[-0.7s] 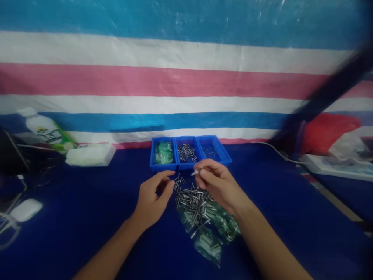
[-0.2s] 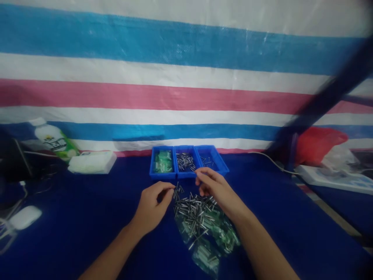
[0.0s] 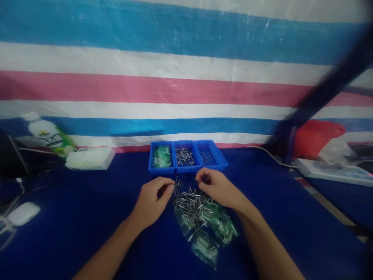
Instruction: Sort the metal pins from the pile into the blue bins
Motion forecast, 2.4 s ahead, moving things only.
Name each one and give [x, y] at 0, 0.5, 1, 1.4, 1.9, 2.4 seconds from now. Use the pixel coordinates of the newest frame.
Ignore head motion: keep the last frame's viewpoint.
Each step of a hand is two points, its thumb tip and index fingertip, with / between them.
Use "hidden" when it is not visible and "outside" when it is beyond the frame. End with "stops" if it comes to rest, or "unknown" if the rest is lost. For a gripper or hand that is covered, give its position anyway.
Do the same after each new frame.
small green plastic bag of pins: [212, 210] [212, 209] [211, 194] [186, 188] [179, 186] [173, 178]
left hand: [172, 186]/[175, 185] [172, 188]/[176, 188] [172, 188]/[176, 188] [181, 195]/[182, 182] [172, 186]/[176, 185] [173, 184]/[172, 172]
right hand: [200, 184]/[197, 182] [217, 196]/[220, 199] [219, 189]/[223, 192] [197, 185]/[201, 189] [190, 171]/[178, 183] [178, 183]/[179, 166]

